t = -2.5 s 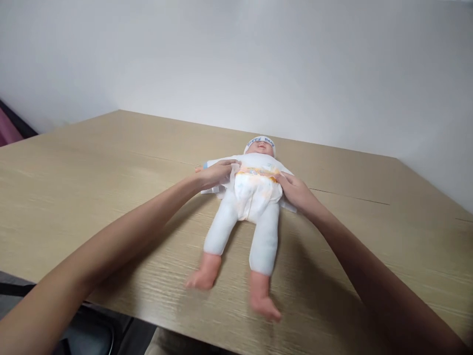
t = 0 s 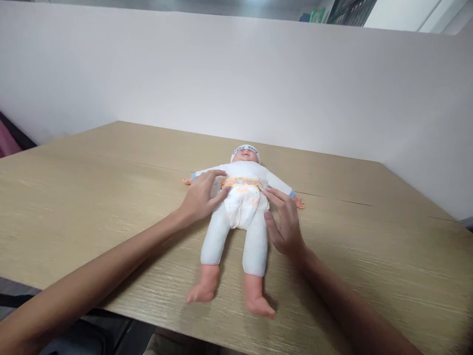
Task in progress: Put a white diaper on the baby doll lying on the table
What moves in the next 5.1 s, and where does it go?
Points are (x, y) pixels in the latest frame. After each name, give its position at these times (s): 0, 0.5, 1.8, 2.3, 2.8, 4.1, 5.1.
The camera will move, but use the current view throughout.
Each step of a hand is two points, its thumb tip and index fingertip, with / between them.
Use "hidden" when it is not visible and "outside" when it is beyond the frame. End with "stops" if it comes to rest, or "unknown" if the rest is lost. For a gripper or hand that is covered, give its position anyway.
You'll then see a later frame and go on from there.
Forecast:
left hand: (229, 187)/(227, 175) (207, 199)/(196, 200) (229, 178)/(225, 180) (230, 213)/(231, 212) (236, 221)/(225, 219) unknown
right hand: (267, 212)/(262, 191) (221, 189)/(223, 185) (235, 184)/(226, 171) (239, 217)/(235, 216) (246, 223)/(250, 226) (251, 218)/(261, 216) (250, 215)/(260, 227)

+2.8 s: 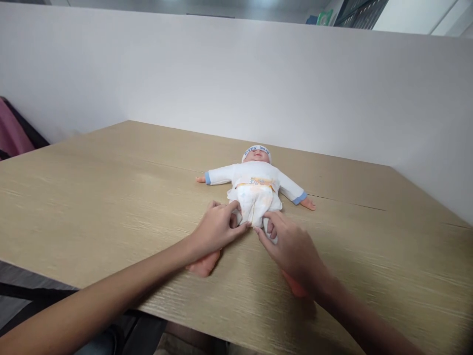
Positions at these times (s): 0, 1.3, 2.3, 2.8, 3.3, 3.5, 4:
right hand: (261, 225)/(265, 227) (267, 220)/(276, 218) (265, 216)/(275, 229) (270, 219)/(271, 219) (278, 205)/(272, 187) (298, 187)/(291, 176) (281, 188)/(285, 182)

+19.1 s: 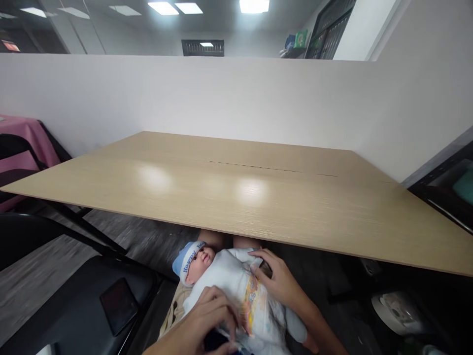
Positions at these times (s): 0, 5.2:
baby doll in white outfit: (231, 287) (241, 299)
left hand: (237, 341)/(235, 337) (181, 311)/(162, 268)
right hand: (251, 265)/(246, 259) (277, 272)/(274, 248)

